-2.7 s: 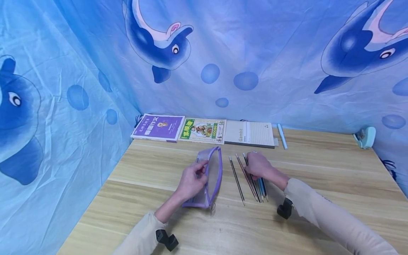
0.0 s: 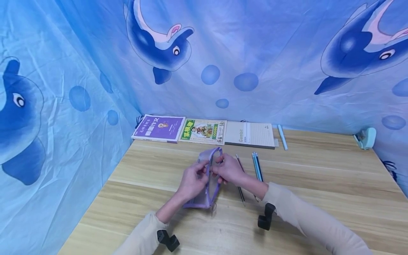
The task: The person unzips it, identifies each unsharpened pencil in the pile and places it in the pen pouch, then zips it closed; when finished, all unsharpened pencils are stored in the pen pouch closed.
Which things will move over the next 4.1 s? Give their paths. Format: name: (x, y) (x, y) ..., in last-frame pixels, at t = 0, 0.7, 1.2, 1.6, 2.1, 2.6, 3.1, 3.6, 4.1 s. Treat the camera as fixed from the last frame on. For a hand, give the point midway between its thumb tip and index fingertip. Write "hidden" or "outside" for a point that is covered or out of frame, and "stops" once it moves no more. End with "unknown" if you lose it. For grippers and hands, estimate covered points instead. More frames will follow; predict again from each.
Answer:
purple mesh pen pouch: (209, 181) (209, 179) (201, 184) (194, 173) (193, 170) (202, 165) (204, 162) (190, 172) (192, 169)
left hand: (204, 170) (202, 170) (196, 174) (171, 168) (169, 181) (169, 183) (166, 179) (164, 177) (159, 175)
right hand: (210, 167) (225, 157) (214, 162) (213, 159) (208, 158) (154, 180) (160, 177) (177, 171) (220, 154)

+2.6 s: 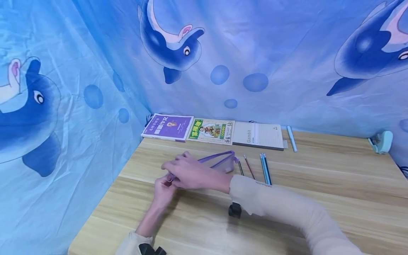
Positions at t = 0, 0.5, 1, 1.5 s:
purple mesh pen pouch: (210, 164) (212, 162) (198, 171) (200, 168)
left hand: (177, 181) (174, 177) (172, 175) (167, 172)
right hand: (163, 177) (169, 175) (186, 169) (229, 153)

